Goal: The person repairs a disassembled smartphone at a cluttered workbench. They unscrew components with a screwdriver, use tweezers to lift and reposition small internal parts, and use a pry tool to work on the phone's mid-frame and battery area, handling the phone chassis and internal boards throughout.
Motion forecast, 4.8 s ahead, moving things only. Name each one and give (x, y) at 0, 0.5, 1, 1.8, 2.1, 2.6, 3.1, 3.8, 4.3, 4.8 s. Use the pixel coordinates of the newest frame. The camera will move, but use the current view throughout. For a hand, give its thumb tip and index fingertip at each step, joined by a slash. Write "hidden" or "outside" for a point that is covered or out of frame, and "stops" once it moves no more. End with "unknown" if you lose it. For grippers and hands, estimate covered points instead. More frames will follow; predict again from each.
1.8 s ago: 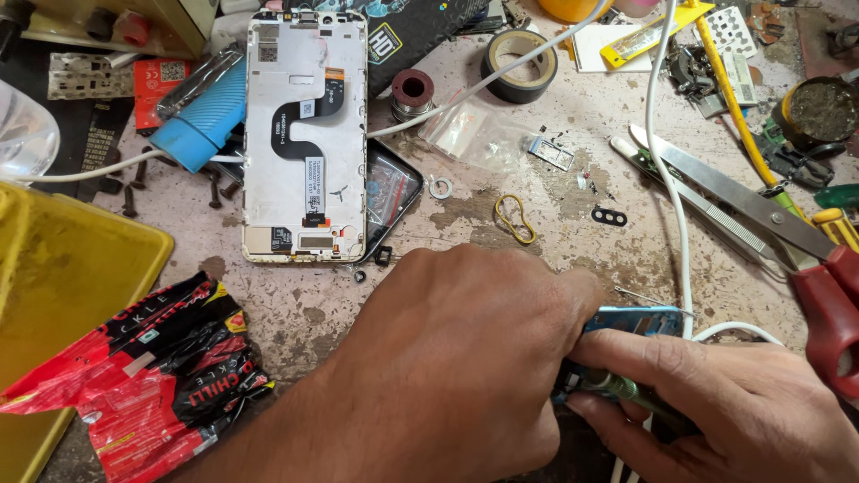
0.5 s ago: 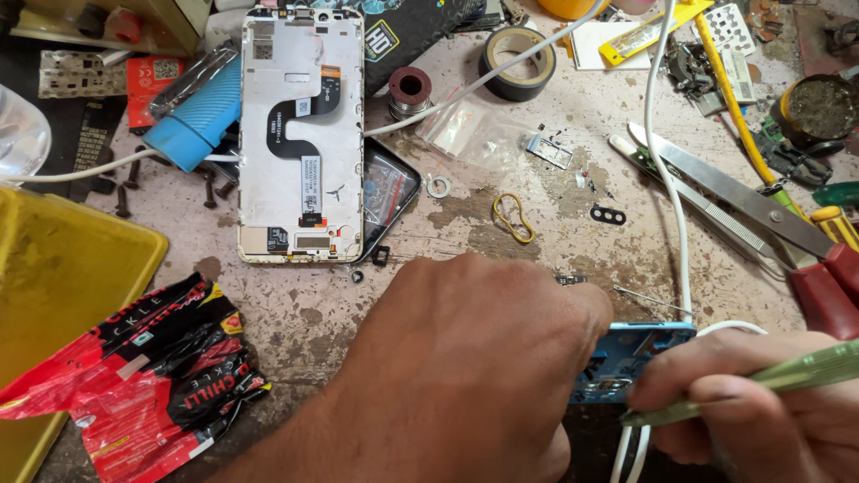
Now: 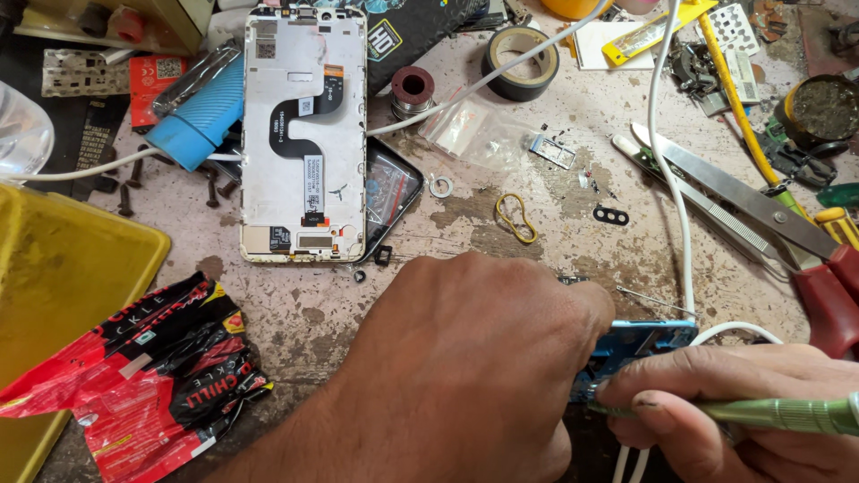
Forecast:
blue smartphone chassis with black battery: (591, 362) (594, 370) (590, 386) (623, 387) (624, 388) (624, 388) (630, 391) (630, 385) (628, 387) (634, 379)
green precision screwdriver: (745, 413) (737, 427) (731, 438) (795, 416) (792, 416) (786, 422) (793, 428) (783, 424) (780, 425) (793, 424)
left hand: (539, 409)/(551, 364) (544, 414)/(553, 372) (542, 426)/(554, 382) (591, 422)/(597, 362) (590, 426)/(593, 370) (591, 425)/(593, 369) (585, 422)/(602, 374) (583, 407)/(603, 361) (588, 413)/(605, 371) (588, 421)/(601, 368)
right hand: (648, 385)/(622, 382) (636, 405)/(617, 395) (639, 424)/(620, 417) (708, 404)/(677, 412) (708, 408)/(681, 416) (704, 413)/(675, 414) (710, 419)/(675, 419) (698, 418)/(665, 415) (694, 419)/(664, 412) (698, 414)/(664, 407)

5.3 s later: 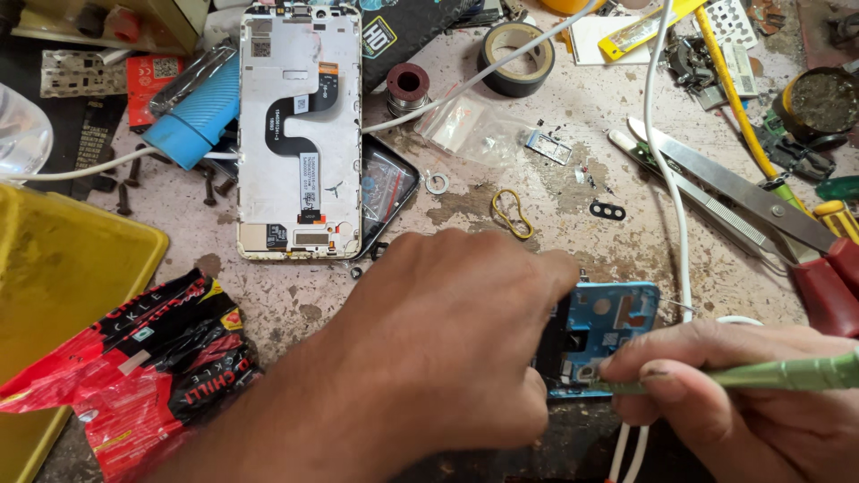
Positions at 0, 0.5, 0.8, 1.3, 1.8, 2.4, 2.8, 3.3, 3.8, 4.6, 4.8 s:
blue smartphone chassis with black battery: (553, 342) (540, 347) (536, 347) (537, 348) (537, 348) (533, 349) (524, 343) (505, 337) (500, 337) stops
green precision screwdriver: (738, 377) (706, 378) (694, 376) (697, 377) (691, 379) (752, 352) (743, 339) (709, 313) (706, 303) (775, 176) (760, 170)
left hand: (512, 375)/(527, 326) (499, 383)/(512, 319) (502, 383)/(514, 325) (505, 386)/(521, 327) (500, 384)/(516, 325) (500, 386)/(515, 327) (500, 380)/(503, 318) (508, 380)/(508, 294) (504, 385)/(513, 291) stops
right hand: (658, 356)/(630, 361) (637, 371)/(614, 375) (630, 371)/(609, 375) (628, 369)/(610, 376) (629, 372)/(608, 376) (689, 340)/(652, 347) (669, 344)/(636, 340) (628, 323)/(619, 334) (637, 315)/(631, 334) (734, 196)/(748, 184) (690, 236)/(717, 202)

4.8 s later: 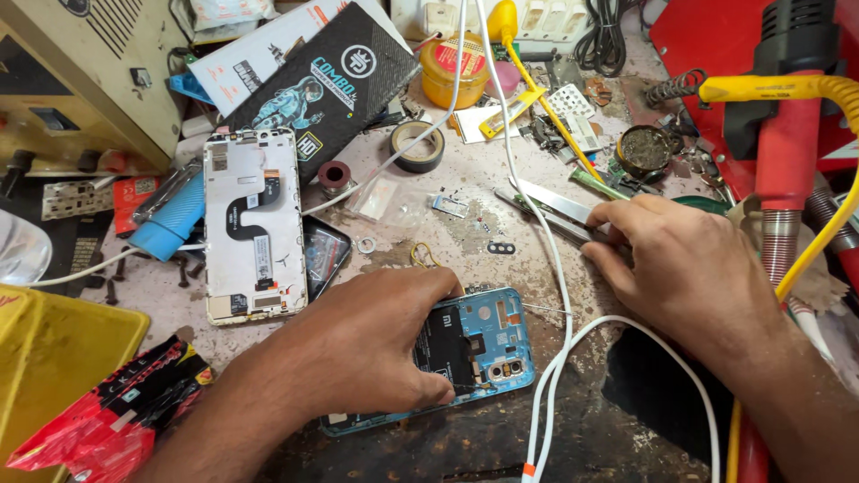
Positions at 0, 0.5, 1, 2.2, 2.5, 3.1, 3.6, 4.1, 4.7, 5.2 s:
metal tweezers: (561, 221) (592, 202) (613, 176) (582, 294) (590, 298) (589, 292) (589, 292) (594, 300) (593, 291) (578, 290)
right hand: (584, 253)/(600, 224) (615, 245)/(638, 247) (593, 242)/(590, 198) (543, 355)/(548, 328) (544, 363)/(544, 333) (550, 337)/(558, 328) (554, 340)/(559, 335) (550, 349)/(563, 352) (550, 332)/(554, 335) (558, 355)/(542, 310)

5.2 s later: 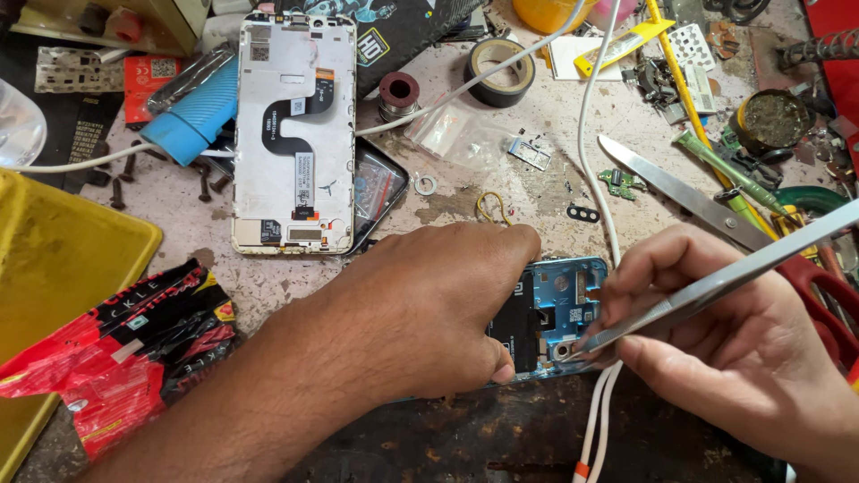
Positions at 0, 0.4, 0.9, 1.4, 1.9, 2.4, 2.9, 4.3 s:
metal tweezers: (718, 284) (708, 286) (717, 287) (723, 381) (736, 407) (731, 449) (725, 453) (717, 454)
left hand: (509, 381)/(499, 292) (509, 381)/(500, 292) (507, 379)/(498, 290) (499, 370)/(496, 290) (495, 373)/(500, 291) (495, 370)/(502, 288) (495, 371)/(501, 289) (489, 364)/(501, 281)
right hand: (628, 348)/(616, 294) (618, 353)/(620, 312) (615, 356)/(621, 319) (618, 388)/(622, 363) (613, 394)/(626, 370) (602, 399)/(622, 385) (611, 413)/(623, 397) (599, 406)/(617, 397)

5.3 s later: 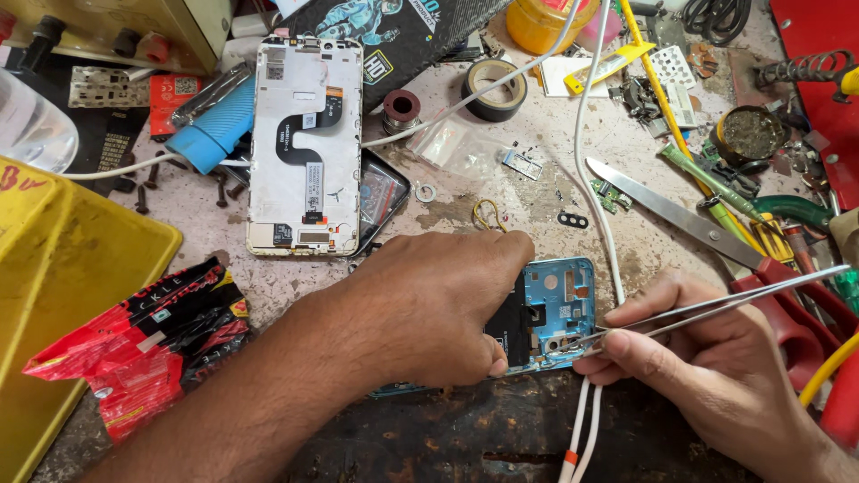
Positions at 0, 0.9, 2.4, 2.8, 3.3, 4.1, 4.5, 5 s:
blue smartphone chassis with black battery: (499, 323) (498, 324) (500, 323) (499, 323) (501, 324) (502, 323) (491, 327) (483, 330)
metal tweezers: (706, 309) (684, 286) (677, 286) (704, 300) (603, 447) (576, 425) (695, 221) (702, 240)
left hand: (495, 370)/(495, 288) (485, 366)/(492, 288) (480, 360)/(492, 285) (485, 361)/(497, 286) (485, 358)/(495, 288) (486, 361)/(497, 287) (495, 369)/(489, 287) (487, 374)/(485, 286)
right hand: (626, 343)/(621, 324) (615, 314)/(610, 318) (616, 311)/(610, 313) (620, 328)/(615, 322) (584, 400)/(572, 367) (578, 370)/(571, 338) (669, 251)/(656, 254) (690, 240)/(677, 262)

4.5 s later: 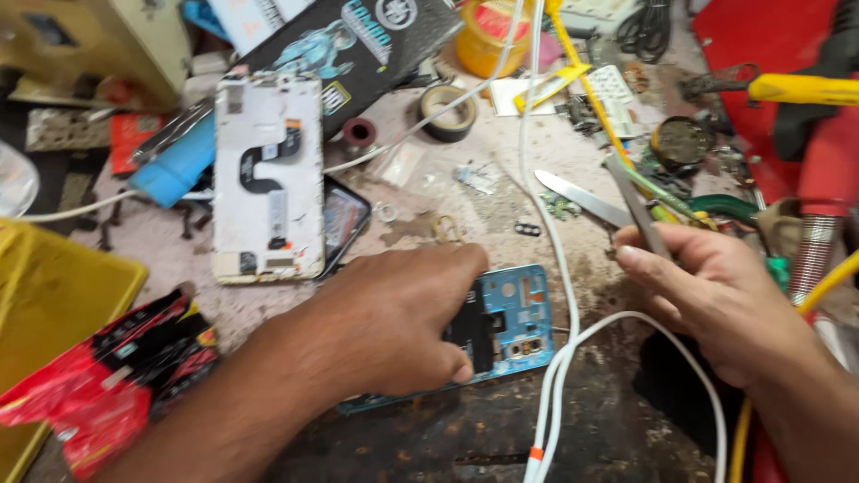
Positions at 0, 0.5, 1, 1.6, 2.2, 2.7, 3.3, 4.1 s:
blue smartphone chassis with black battery: (460, 335) (453, 339) (453, 339) (453, 341) (438, 352) (429, 364) (400, 378) (390, 397)
metal tweezers: (642, 221) (647, 238) (672, 216) (654, 238) (626, 216) (587, 240) stops
left hand: (466, 375)/(457, 297) (459, 381)/(452, 296) (461, 379)/(451, 299) (459, 379)/(453, 299) (442, 397)/(445, 315) (425, 411)/(438, 328) (387, 416)/(431, 342) (383, 417)/(435, 356)
right hand: (623, 251)/(612, 255) (638, 239)/(628, 260) (677, 214)/(657, 219) (618, 250)/(610, 253) (622, 246)/(624, 223) (578, 305)/(583, 276) (557, 328)/(559, 308) (496, 371)/(454, 286)

